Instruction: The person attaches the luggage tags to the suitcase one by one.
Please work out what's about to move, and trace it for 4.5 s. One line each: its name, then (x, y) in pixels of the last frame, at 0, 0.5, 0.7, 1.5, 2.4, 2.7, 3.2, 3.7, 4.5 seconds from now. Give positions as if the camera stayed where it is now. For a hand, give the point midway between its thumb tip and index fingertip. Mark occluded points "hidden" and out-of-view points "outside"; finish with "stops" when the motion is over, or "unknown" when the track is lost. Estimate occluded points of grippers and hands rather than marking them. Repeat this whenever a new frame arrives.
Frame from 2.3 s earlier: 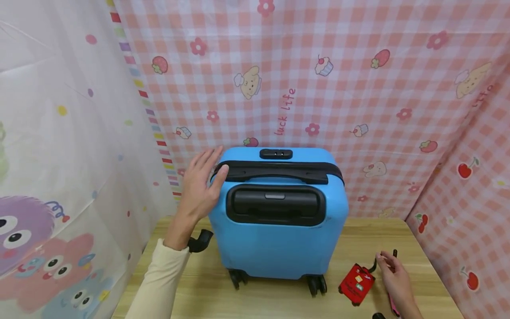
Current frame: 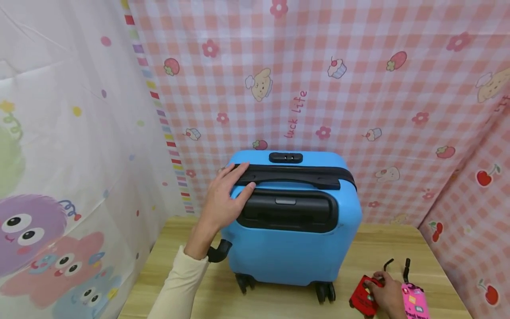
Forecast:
red luggage tag: (366, 296) (365, 297) (366, 298) (370, 298) (373, 290) (375, 281) (379, 266) (384, 254) (399, 233)
right hand: (364, 272) (361, 270) (359, 273) (366, 275) (366, 264) (370, 256) (374, 240) (380, 227) (396, 204)

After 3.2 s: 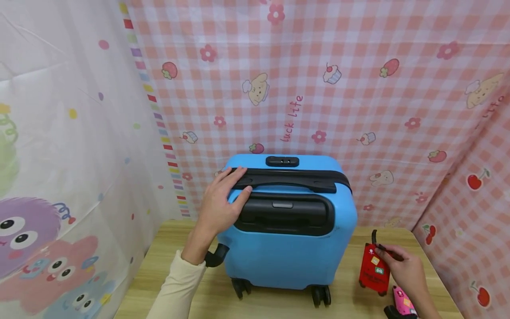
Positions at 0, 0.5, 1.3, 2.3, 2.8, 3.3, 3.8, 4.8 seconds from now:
red luggage tag: (375, 269) (378, 256) (394, 235) (377, 225) (351, 233) (331, 241) (316, 242) (292, 228)
right hand: (369, 243) (375, 230) (390, 207) (374, 193) (345, 200) (324, 208) (308, 208) (284, 196)

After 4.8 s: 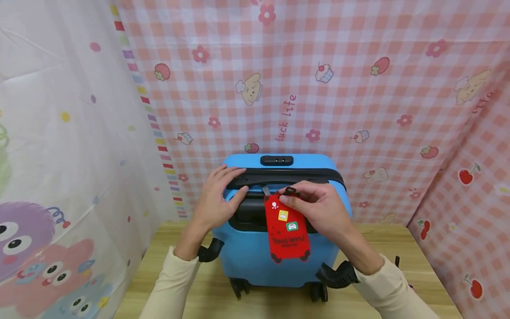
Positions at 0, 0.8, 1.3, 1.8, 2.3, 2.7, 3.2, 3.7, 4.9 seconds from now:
red luggage tag: (286, 227) (278, 221) (277, 218) (277, 219) (277, 220) (275, 222) (275, 224) (272, 221) (261, 218)
left hand: (246, 178) (256, 172) (260, 174) (261, 174) (266, 174) (266, 172) (266, 173) (260, 167) (258, 164)
right hand: (278, 195) (269, 190) (268, 187) (269, 189) (269, 190) (268, 192) (268, 195) (267, 194) (258, 193)

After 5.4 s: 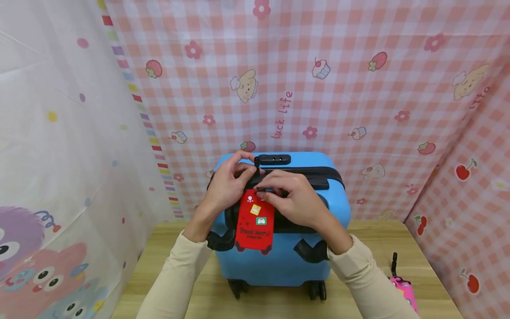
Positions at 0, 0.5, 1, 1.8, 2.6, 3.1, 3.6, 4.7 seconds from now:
red luggage tag: (255, 220) (249, 217) (246, 215) (254, 212) (255, 213) (258, 214) stops
right hand: (257, 190) (255, 190) (255, 187) (261, 170) stops

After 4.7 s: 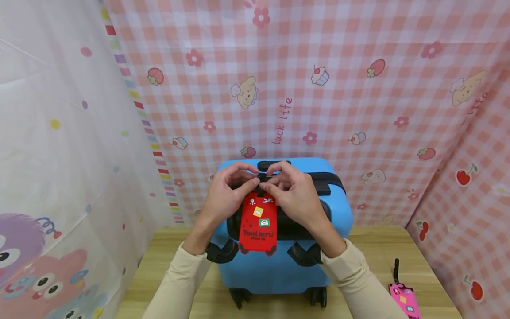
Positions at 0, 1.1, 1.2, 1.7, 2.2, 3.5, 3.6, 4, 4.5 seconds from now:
left hand: (257, 176) (261, 180) (262, 181) (261, 180) (262, 182) (262, 184) stops

